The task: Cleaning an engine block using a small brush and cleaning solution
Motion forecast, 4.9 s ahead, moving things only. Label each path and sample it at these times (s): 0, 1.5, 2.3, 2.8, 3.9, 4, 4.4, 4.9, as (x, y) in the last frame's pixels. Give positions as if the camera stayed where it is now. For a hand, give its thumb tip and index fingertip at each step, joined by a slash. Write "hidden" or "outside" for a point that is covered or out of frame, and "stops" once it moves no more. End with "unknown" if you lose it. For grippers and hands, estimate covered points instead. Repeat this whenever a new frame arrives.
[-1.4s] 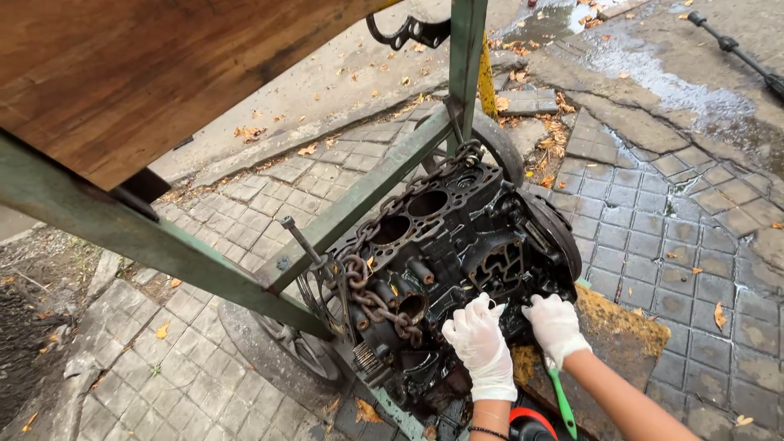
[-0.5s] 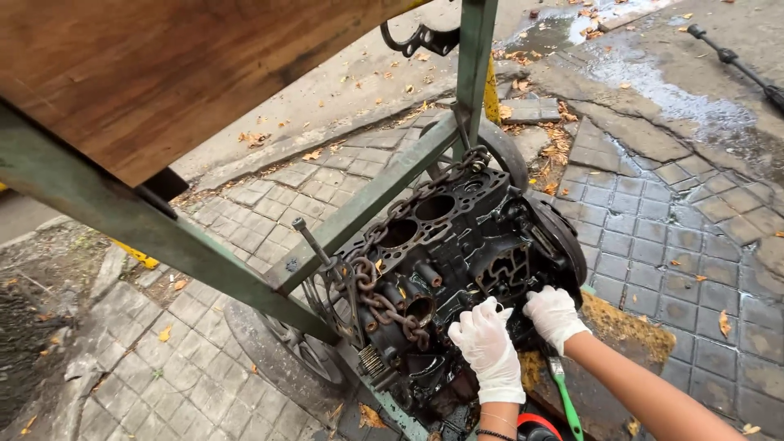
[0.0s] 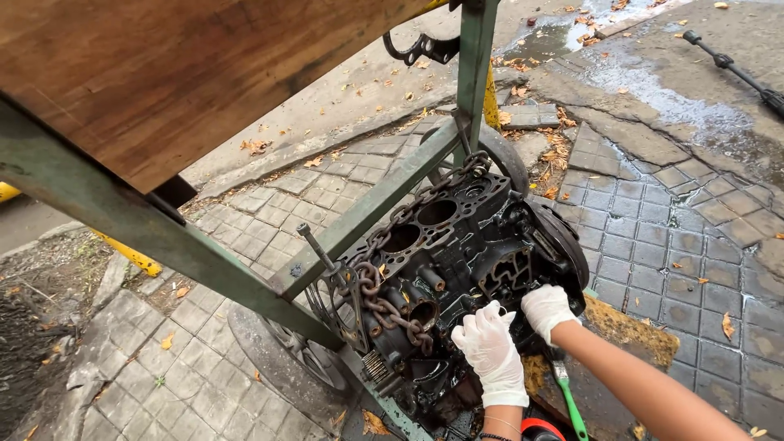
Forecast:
right hand: (538, 309)/(533, 312) (542, 311)/(539, 312) (540, 306)/(538, 311) (537, 310)/(532, 313) (552, 330)/(557, 338) (550, 328)/(558, 337) (540, 326)/(545, 330) (539, 328)/(544, 330)

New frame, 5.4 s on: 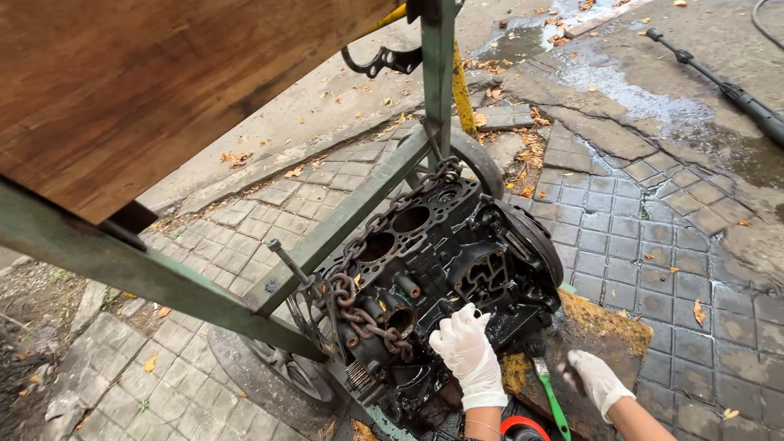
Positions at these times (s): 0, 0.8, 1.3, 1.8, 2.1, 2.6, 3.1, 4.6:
small metal scraping tool: hidden hidden (542, 316) (539, 318) (526, 344) hidden hidden hidden
right hand: (568, 352)/(566, 355) (597, 327)/(583, 315) (539, 330)/(539, 331) (552, 333)/(540, 328) (537, 341)/(536, 342) (561, 323)/(545, 297) (549, 315)/(552, 319) (567, 307)/(543, 280)

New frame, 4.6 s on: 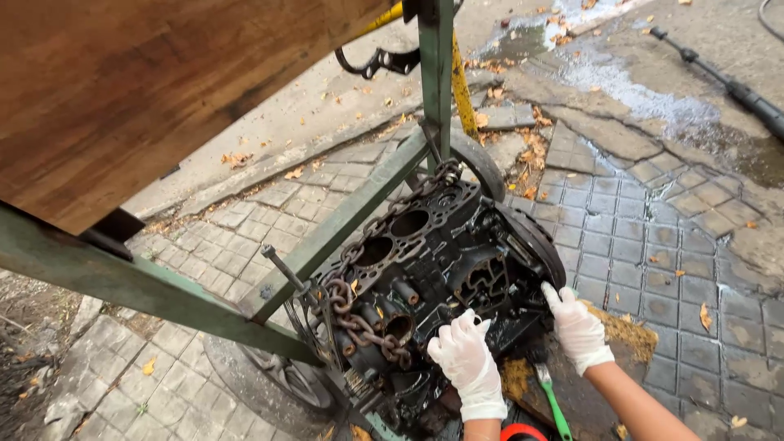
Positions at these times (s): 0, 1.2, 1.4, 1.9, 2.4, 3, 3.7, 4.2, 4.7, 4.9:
right hand: (569, 311)/(545, 284) (574, 320)/(567, 319) (566, 300)/(569, 302) (576, 299)/(575, 309) (578, 310)/(566, 298) (582, 302)/(573, 298) (583, 318)/(574, 312) (582, 319)/(571, 308) (580, 317)/(570, 315) (576, 302)/(567, 300)

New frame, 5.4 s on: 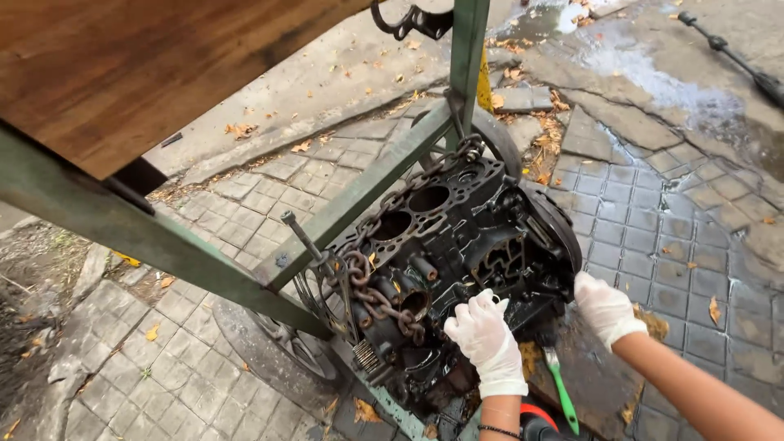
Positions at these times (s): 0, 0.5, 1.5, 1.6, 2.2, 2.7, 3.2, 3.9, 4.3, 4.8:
small metal scraping tool: hidden hidden (589, 306) (593, 304) (586, 299) (581, 295) (581, 298) (586, 315) (589, 325) (573, 309)
right hand: (592, 292)/(583, 287) (601, 304)/(589, 299) (617, 329)/(605, 331) (611, 321)/(605, 323) (596, 303)/(583, 282) (608, 314)/(583, 295) (609, 322)/(583, 295) (588, 306)/(576, 292) (607, 347)/(590, 326) (583, 323)/(572, 303)

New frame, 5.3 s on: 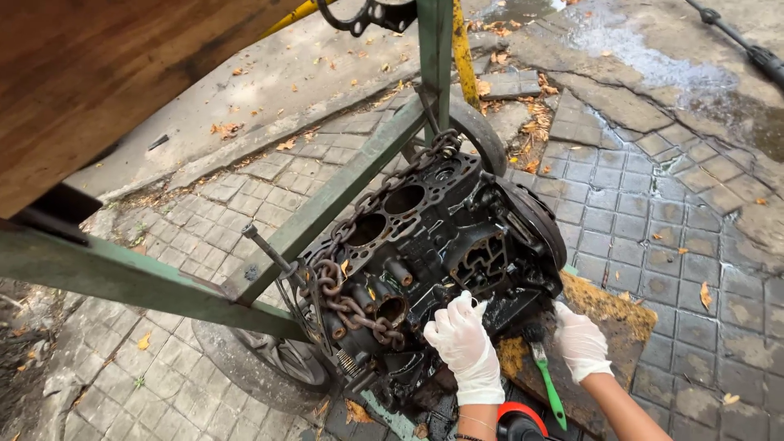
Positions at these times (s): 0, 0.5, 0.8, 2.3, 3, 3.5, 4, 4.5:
green-handled paintbrush: (546, 376) (546, 376) (546, 376) (546, 376) (546, 376) (555, 370) (565, 312) (568, 305)
small metal scraping tool: (554, 306) (558, 311) (560, 313) (556, 300) (559, 338) (571, 351) stops
right hand: (566, 330)/(554, 305) (577, 320)/(591, 295) (576, 334)/(578, 344) (572, 308)/(560, 291) (571, 362)/(566, 335) (554, 383)/(559, 380) (580, 321)/(565, 288) (587, 320)/(569, 283)

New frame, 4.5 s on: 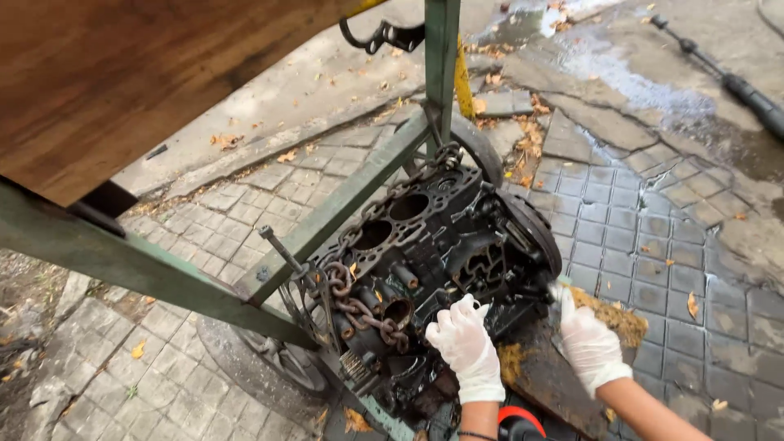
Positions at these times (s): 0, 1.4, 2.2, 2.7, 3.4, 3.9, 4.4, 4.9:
green-handled paintbrush: (565, 309) (544, 334) (519, 342) (525, 327) (519, 335) (543, 327) (524, 325) (516, 328)
right hand: (582, 324)/(565, 288) (576, 357)/(542, 323) (546, 348)/(517, 333) (540, 327)/(532, 333) (540, 343)/(536, 348) (554, 336)/(538, 308) (530, 332)/(520, 318) (521, 336)/(520, 349)

